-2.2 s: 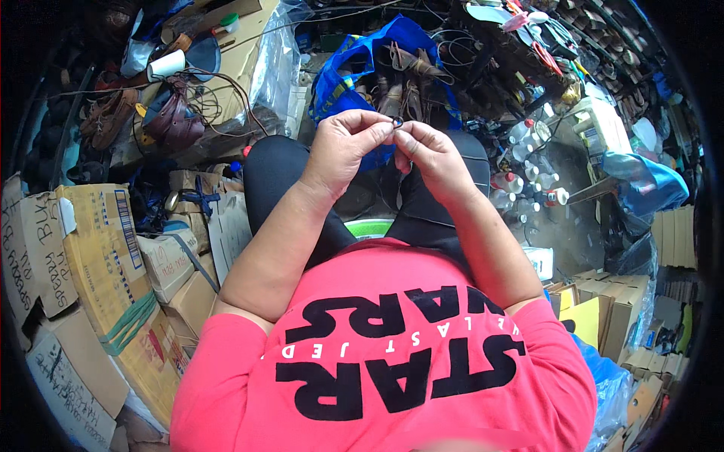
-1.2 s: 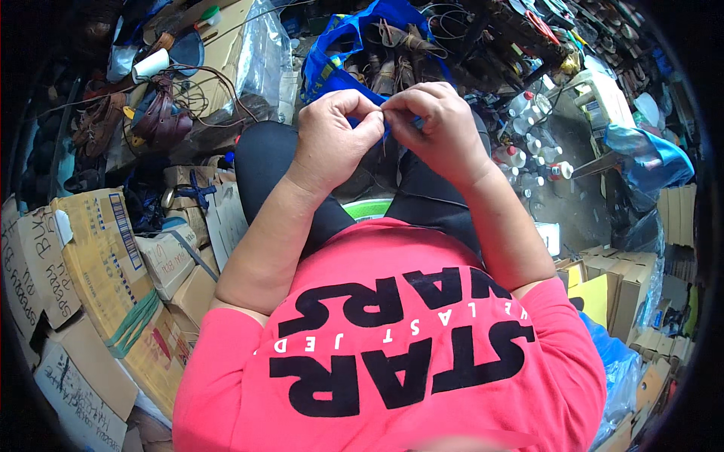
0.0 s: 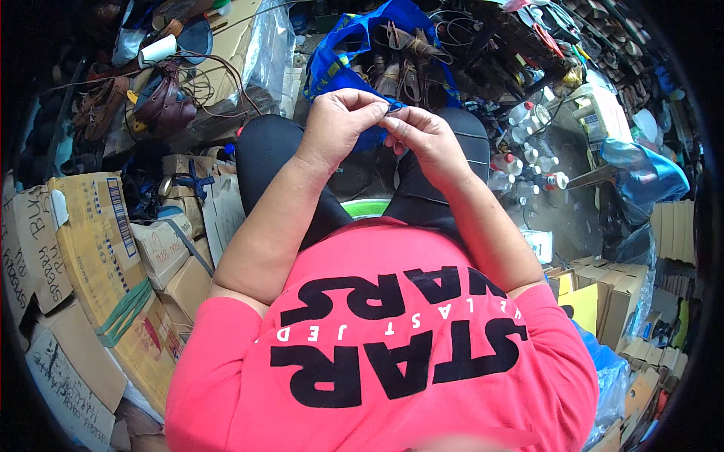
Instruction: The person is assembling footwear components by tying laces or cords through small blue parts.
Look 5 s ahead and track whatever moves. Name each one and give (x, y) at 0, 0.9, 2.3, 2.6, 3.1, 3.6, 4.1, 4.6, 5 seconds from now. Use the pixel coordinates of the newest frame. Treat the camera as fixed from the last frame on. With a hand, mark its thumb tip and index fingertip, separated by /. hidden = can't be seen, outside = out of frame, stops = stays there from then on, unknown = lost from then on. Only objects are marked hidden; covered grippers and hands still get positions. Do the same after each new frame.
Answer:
thin dark brown leather lace: (389, 111) (392, 98) (390, 107) (394, 108) (391, 110) (386, 105) (389, 95) stops
left hand: (383, 106)/(385, 103) (387, 91)/(384, 96) (378, 108)/(378, 105) (372, 100)/(376, 91) (379, 112)/(381, 103) (382, 103)/(383, 102) (384, 95)/(381, 96) (336, 68)/(343, 57) (368, 81)/(377, 71)
right hand: (389, 121)/(383, 125) (390, 106)/(386, 112) (403, 115)/(402, 108) (404, 113)/(401, 108) (403, 114)/(401, 113) (388, 116)/(384, 118) (387, 106)/(385, 105) (404, 95)/(395, 95) (402, 96)/(395, 96)

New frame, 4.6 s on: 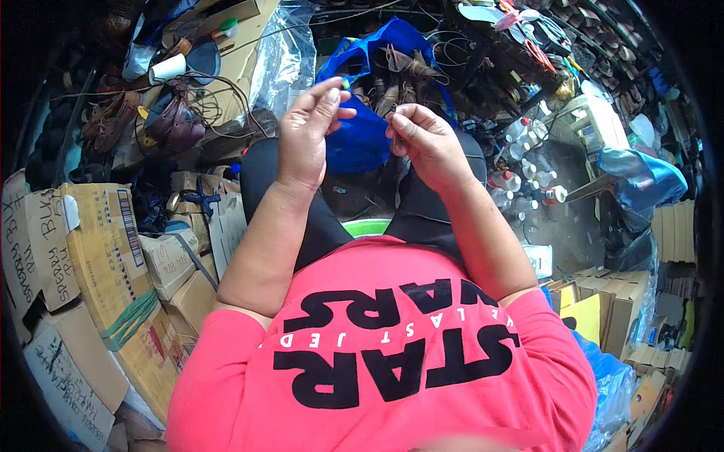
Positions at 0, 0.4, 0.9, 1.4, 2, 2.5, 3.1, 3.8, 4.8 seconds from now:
thin dark brown leather lace: (391, 115) (388, 116) (399, 116) (420, 117) (403, 113) (388, 119) stops
left hand: (335, 93)/(341, 82) (364, 106)/(373, 95) (371, 108)/(378, 111) (436, 171)/(419, 177) (390, 117)/(395, 106) (383, 122)/(385, 118) (378, 123)/(379, 123) (381, 124)/(380, 124) (384, 124)/(385, 120)
right hand: (398, 117)/(390, 118) (397, 119)/(390, 119) (410, 115)/(404, 117) (417, 109)/(415, 109) (410, 117)/(400, 118) (397, 127)/(389, 125) (400, 131)/(402, 130) (405, 125)/(402, 119) (399, 123)/(395, 119)

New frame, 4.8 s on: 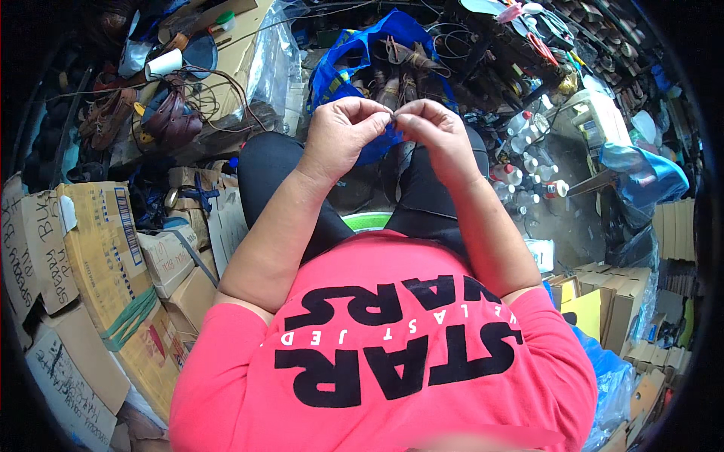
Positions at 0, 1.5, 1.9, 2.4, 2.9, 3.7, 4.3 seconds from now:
thin dark brown leather lace: (394, 116) (390, 119) (371, 113) (388, 116) stops
left hand: (386, 117)/(388, 113) (375, 109)/(378, 107) (357, 102)/(358, 101) (379, 113)/(384, 111) (386, 115)/(390, 110) (383, 117)/(384, 114) (384, 119)/(381, 121)
right hand: (402, 116)/(398, 112) (405, 130)/(400, 124) (393, 164)/(385, 165) (393, 124)/(385, 124) (399, 123)/(388, 122) (397, 126)/(388, 121) (394, 128)/(387, 124)

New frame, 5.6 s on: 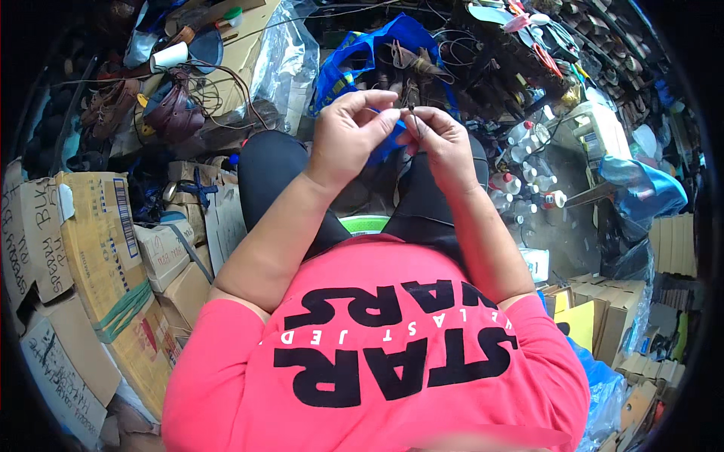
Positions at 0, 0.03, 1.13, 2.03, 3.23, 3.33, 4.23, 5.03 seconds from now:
thin dark brown leather lace: (412, 114) (412, 114) (398, 110) (408, 108) (396, 127) (396, 125) (399, 123) (394, 120)
left hand: (394, 116)/(395, 104) (394, 115)/(395, 103) (382, 101)/(393, 106) (391, 114)/(394, 103) (383, 124)/(378, 124) (383, 124)/(379, 125) (381, 119)/(383, 111) (383, 115)/(386, 112)
right hand: (414, 116)/(404, 114) (412, 117)/(403, 115) (406, 115)/(400, 112) (411, 114)/(403, 109) (405, 129)/(411, 129) (411, 128)/(412, 126) (407, 132)/(400, 135) (402, 131)/(394, 131)

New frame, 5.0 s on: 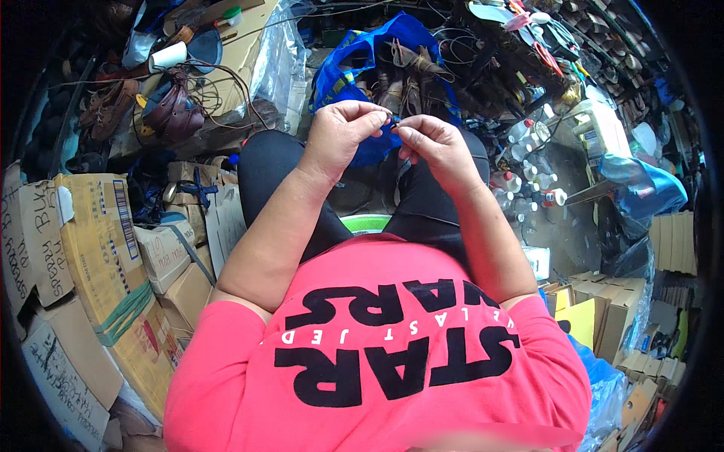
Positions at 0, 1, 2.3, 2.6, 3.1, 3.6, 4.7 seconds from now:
thin dark brown leather lace: (395, 119) (397, 123) (393, 117) (390, 120) (379, 114) (387, 120) (389, 114)
left hand: (384, 114)/(388, 111) (392, 118)/(395, 119) (386, 117)/(388, 116) (384, 124)/(383, 124) (367, 116)/(366, 115) (376, 122)/(372, 123) (379, 119)/(380, 109)
right hand: (404, 130)/(395, 130) (404, 132)/(393, 132) (410, 125)/(398, 122) (399, 126)/(401, 115) (416, 125)/(417, 116) (399, 129)/(402, 124) (395, 121)/(393, 120)

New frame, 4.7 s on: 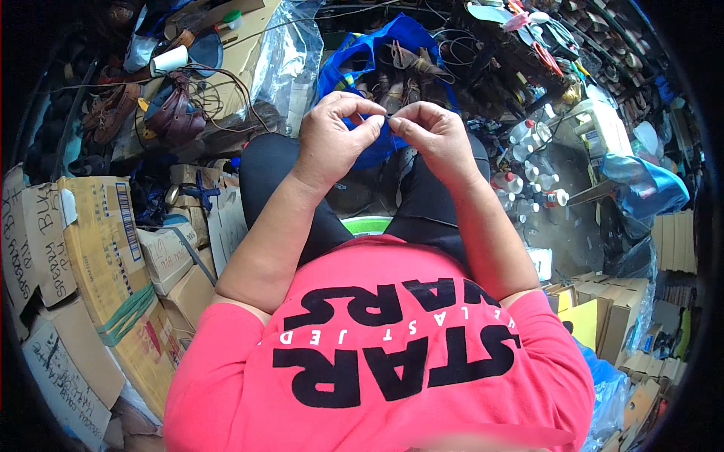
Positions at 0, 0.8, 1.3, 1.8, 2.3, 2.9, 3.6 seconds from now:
thin dark brown leather lace: (388, 116) (402, 110) (418, 104) (438, 109) (439, 95) (412, 112) (401, 117)
left hand: (377, 121)/(379, 111) (389, 126)/(394, 126) (377, 107)/(376, 130) (404, 151)/(382, 164) (349, 127)/(346, 112) (402, 119)/(399, 108) (386, 106)/(394, 108)
right hand: (393, 123)/(392, 122) (411, 117)/(412, 114) (440, 105)/(435, 106) (463, 81)/(457, 83) (453, 86)/(447, 90) (430, 90)/(427, 97) (418, 101)/(407, 110)

